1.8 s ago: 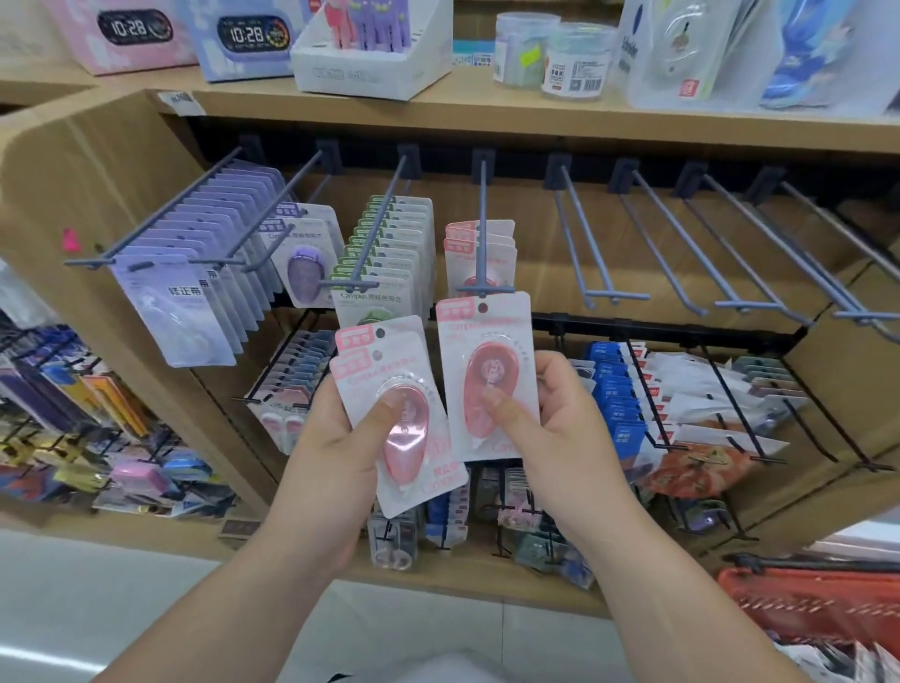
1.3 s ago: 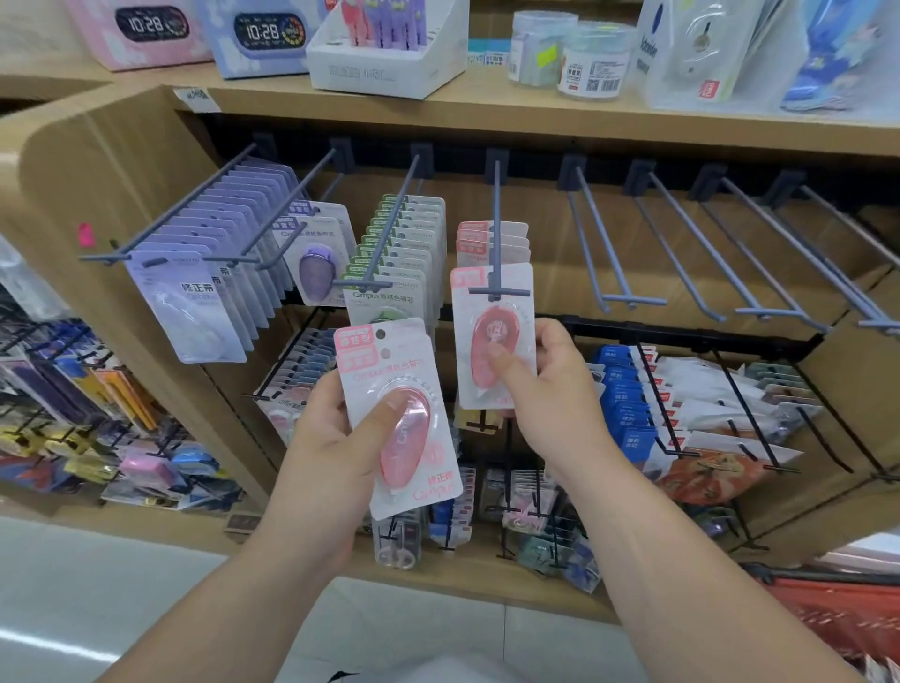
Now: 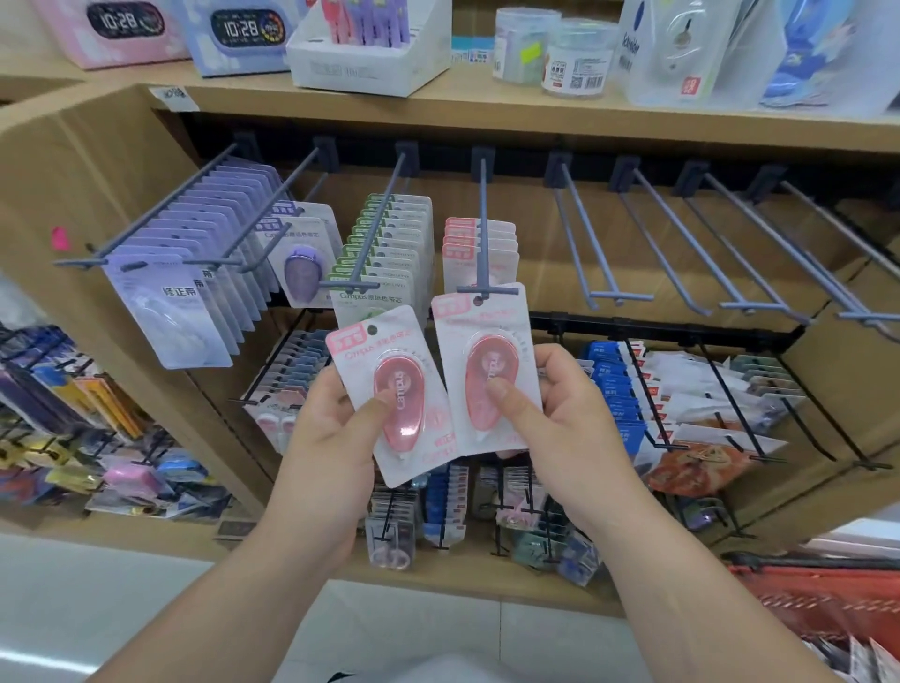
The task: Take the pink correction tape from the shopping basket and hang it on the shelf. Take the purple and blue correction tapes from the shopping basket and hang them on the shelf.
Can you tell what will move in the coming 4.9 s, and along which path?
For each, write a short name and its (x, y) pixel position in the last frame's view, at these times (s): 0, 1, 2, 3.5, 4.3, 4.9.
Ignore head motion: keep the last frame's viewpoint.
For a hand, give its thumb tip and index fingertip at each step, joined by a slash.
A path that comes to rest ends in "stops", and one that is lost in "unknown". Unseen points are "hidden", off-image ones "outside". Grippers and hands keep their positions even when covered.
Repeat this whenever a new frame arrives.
pink correction tape pack: (488, 372) (523, 348) (521, 316) hidden hidden hidden
pink correction tape pack: (394, 396) (457, 375) (478, 335) hidden hidden hidden
left hand: (393, 384)/(390, 351) (437, 361)/(451, 361) (466, 331)/(476, 347) outside/(775, 640) outside/(696, 625) outside
right hand: (490, 379)/(494, 365) (525, 361)/(531, 344) (528, 344)/(518, 349) outside outside outside

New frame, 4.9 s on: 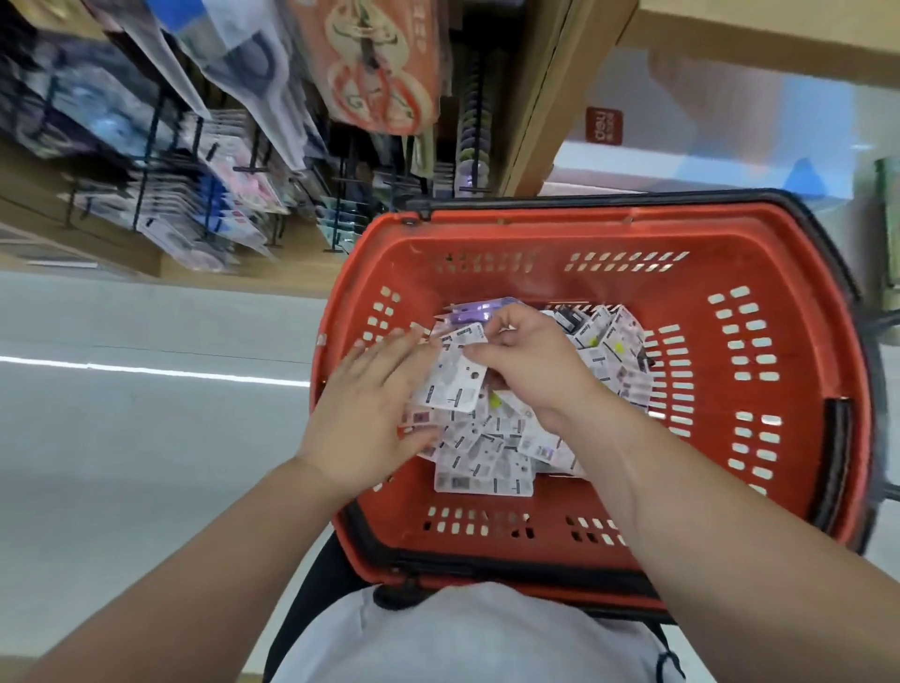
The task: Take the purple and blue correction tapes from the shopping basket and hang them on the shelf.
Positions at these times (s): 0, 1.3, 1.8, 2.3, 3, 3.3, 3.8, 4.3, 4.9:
purple correction tape pack: (447, 375) (417, 336) (446, 374) (335, 379) hidden hidden hidden hidden hidden
purple correction tape pack: (457, 346) (484, 338) (454, 374) (353, 378) (420, 378) (438, 367) (333, 386) (330, 392) (425, 392)
purple correction tape pack: hidden hidden hidden (440, 390) (498, 392) (475, 398) (354, 388) (359, 392) (438, 399)
purple correction tape pack: hidden hidden hidden hidden hidden hidden (455, 414) (445, 377) (465, 415)
left hand: (435, 433)/(426, 342) (418, 341)/(411, 323) (461, 379)/(443, 349) (368, 369)/(340, 347) (428, 375)/(417, 345) (458, 373)/(451, 344) (373, 384)/(341, 353) (373, 393)/(345, 363) (484, 421)/(457, 367)
right hand: (469, 354)/(486, 341) (506, 340)/(508, 336) (471, 312)/(482, 324) (486, 410)/(470, 381) (510, 341)/(510, 352) (487, 331)/(492, 341) (496, 431)/(473, 394) (476, 355)/(478, 368) (492, 353)/(494, 368)

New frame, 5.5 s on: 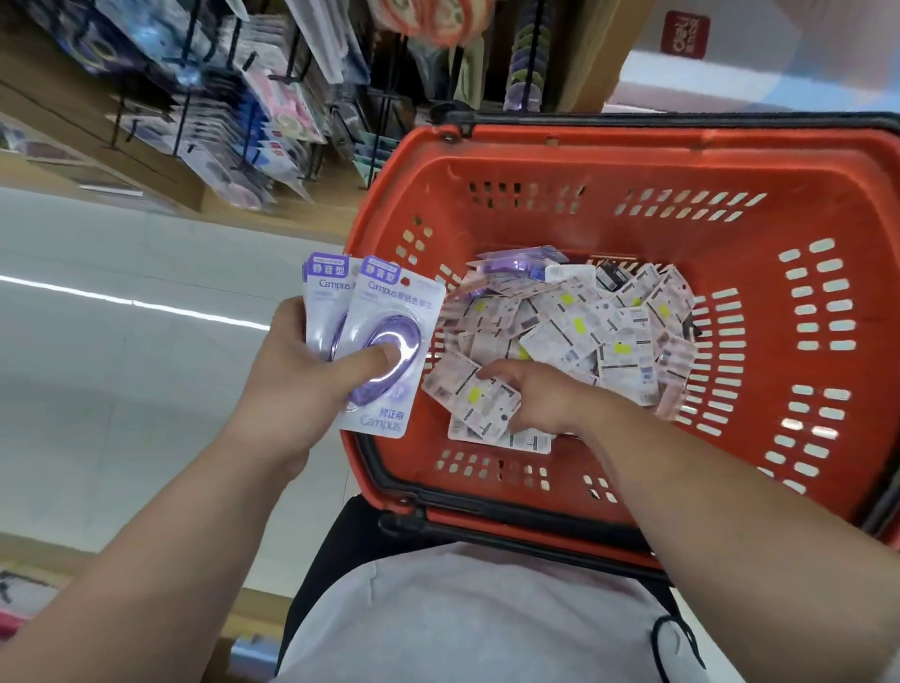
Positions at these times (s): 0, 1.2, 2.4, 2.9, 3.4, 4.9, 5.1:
purple correction tape pack: (332, 324) (441, 313) (370, 315) (424, 305) (431, 333) hidden hidden
purple correction tape pack: (387, 349) (470, 318) (403, 324) (460, 316) (474, 342) (300, 248) (63, 210)
blue correction tape pack: (472, 394) (513, 329) (438, 344) (492, 340) (516, 366) (373, 274) (143, 242)
blue correction tape pack: hidden hidden (506, 348) (615, 312) (598, 502) (489, 316) outside
left hand: (400, 357)/(356, 312) (528, 341)/(485, 289) (446, 356)/(415, 294) (497, 351)/(460, 288) (542, 371)/(461, 303) (366, 292)/(356, 186) (114, 260)/(158, 151)
right hand: (512, 430)/(479, 375) (549, 263)/(570, 303) (548, 341)/(528, 330) (670, 258)/(657, 269) (605, 268)/(600, 274) (453, 231)/(456, 174) (134, 213)/(216, 159)

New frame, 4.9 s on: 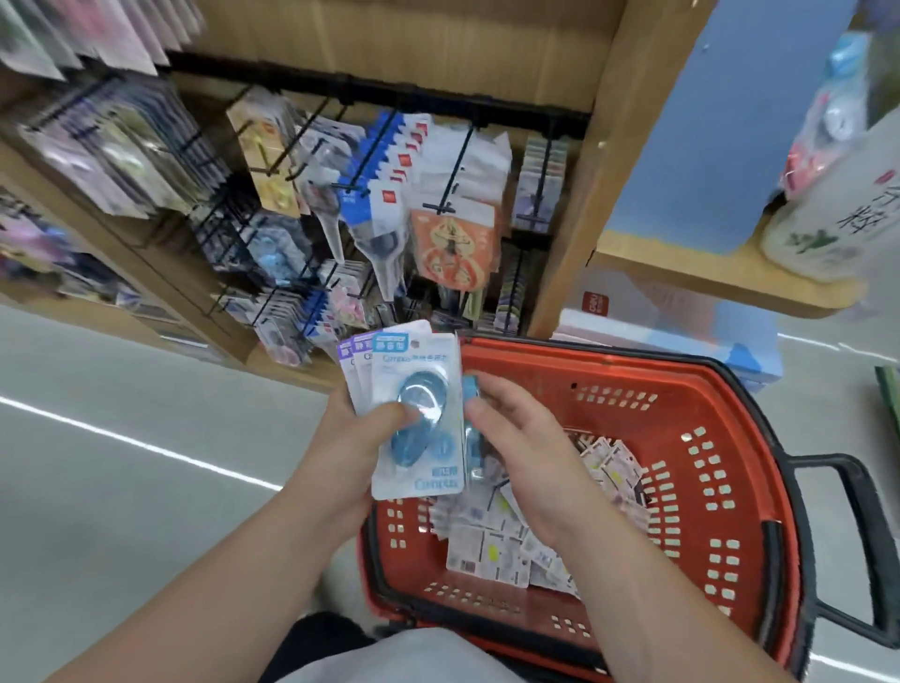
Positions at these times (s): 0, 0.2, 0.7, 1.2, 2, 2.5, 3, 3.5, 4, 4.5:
purple correction tape pack: (384, 399) (181, 353) outside outside outside outside outside outside outside outside
blue correction tape pack: (418, 415) (307, 389) (13, 289) (26, 160) (37, 95) (39, 90) (66, 57) (125, 25) outside outside
blue correction tape pack: (475, 427) (323, 384) outside (6, 16) outside outside outside stops
left hand: (416, 423)/(413, 372) (300, 396)/(321, 347) outside/(53, 244) (0, 143)/(39, 107) (4, 77)/(47, 44) (6, 70)/(49, 41) outside/(68, 24) outside/(45, 37) outside/(26, 27) outside
right hand: (461, 398)/(464, 371) (330, 378)/(352, 355) (19, 256)/(101, 247) (74, 49)/(97, 14) (115, 8)/outside outside (28, 52)/(62, 43) (115, 36)/(111, 5) (182, 18)/(230, 27) outside

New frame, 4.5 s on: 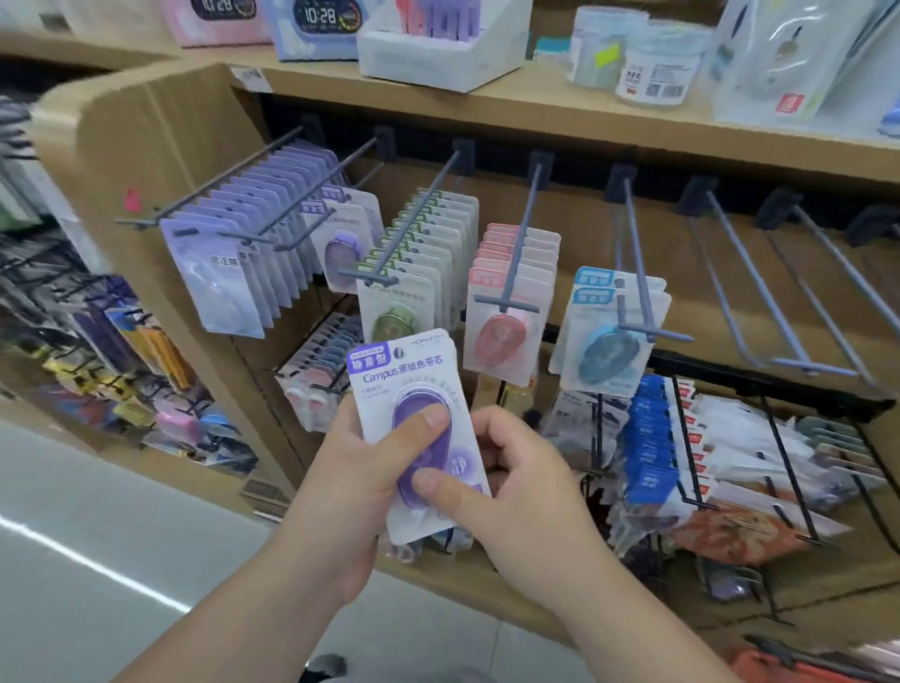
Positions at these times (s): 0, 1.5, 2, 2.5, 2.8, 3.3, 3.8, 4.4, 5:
purple correction tape pack: hidden hidden hidden hidden hidden hidden hidden (176, 334) (196, 345)
purple correction tape pack: hidden hidden hidden (160, 338) (168, 339) (174, 337) (167, 333) (185, 339) (260, 348)
purple correction tape pack: hidden (36, 307) (3, 291) (40, 278) (42, 277) (138, 269) (205, 258) (210, 228) (210, 228)
purple correction tape pack: (419, 437) (71, 251) (73, 183) (73, 183) (73, 183) (73, 183) hidden hidden hidden
left hand: (461, 430)/(434, 385) (180, 352)/(192, 310) (165, 353)/(198, 314) (178, 333)/(214, 305) (173, 350)/(220, 308) (172, 345)/(210, 305) (166, 339)/(202, 302) (187, 350)/(209, 311) (201, 359)/(210, 322)
right hand: (411, 480)/(435, 441) (288, 336)/(296, 328) (307, 326)/(342, 342) (193, 362)/(227, 354) (200, 350)/(245, 348) (270, 336)/(291, 328) (303, 308)/(315, 311) (253, 343)/(278, 353) (272, 343)/(273, 339)

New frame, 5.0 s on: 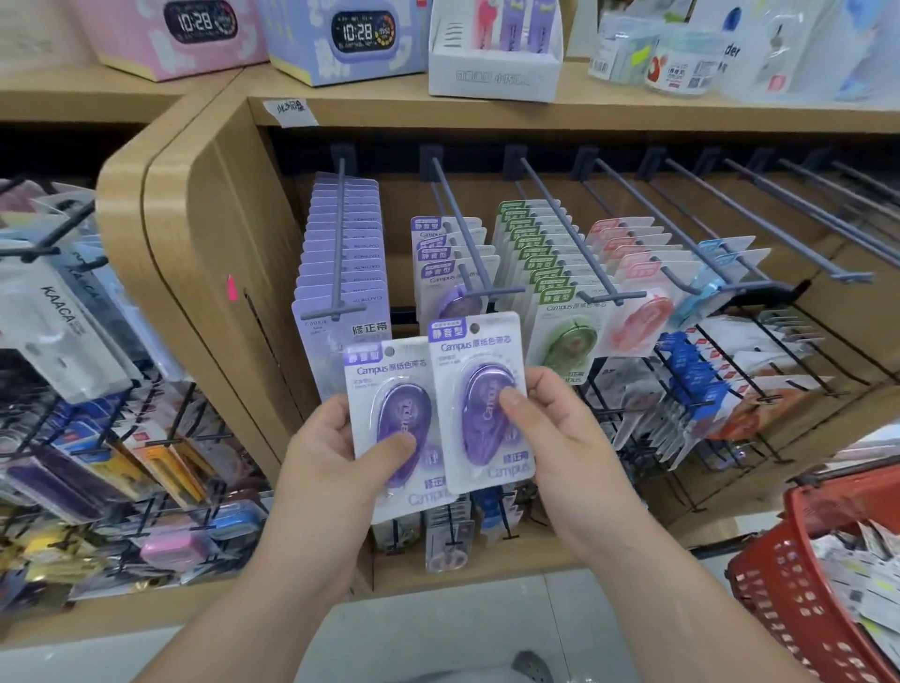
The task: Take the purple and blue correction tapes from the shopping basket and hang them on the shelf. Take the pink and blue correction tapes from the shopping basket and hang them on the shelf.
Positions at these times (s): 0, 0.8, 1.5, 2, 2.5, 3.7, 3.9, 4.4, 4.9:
purple correction tape pack: (399, 427) (397, 414) (451, 368) (461, 350) (460, 327) hidden hidden hidden hidden
purple correction tape pack: (482, 403) (486, 358) (505, 357) (492, 329) hidden hidden hidden hidden hidden
left hand: (410, 439)/(405, 396) (417, 427)/(402, 398) (444, 366)/(451, 348) (452, 359)/(459, 378) (453, 363)/(458, 392) outside/(832, 514) outside/(804, 501) (893, 566)/(787, 503) (842, 577)/(787, 507)
right hand: (501, 393)/(488, 388) (503, 344)/(503, 351) (507, 375)/(518, 365) (509, 379)/(491, 375) (519, 392)/(509, 372) outside outside outside outside

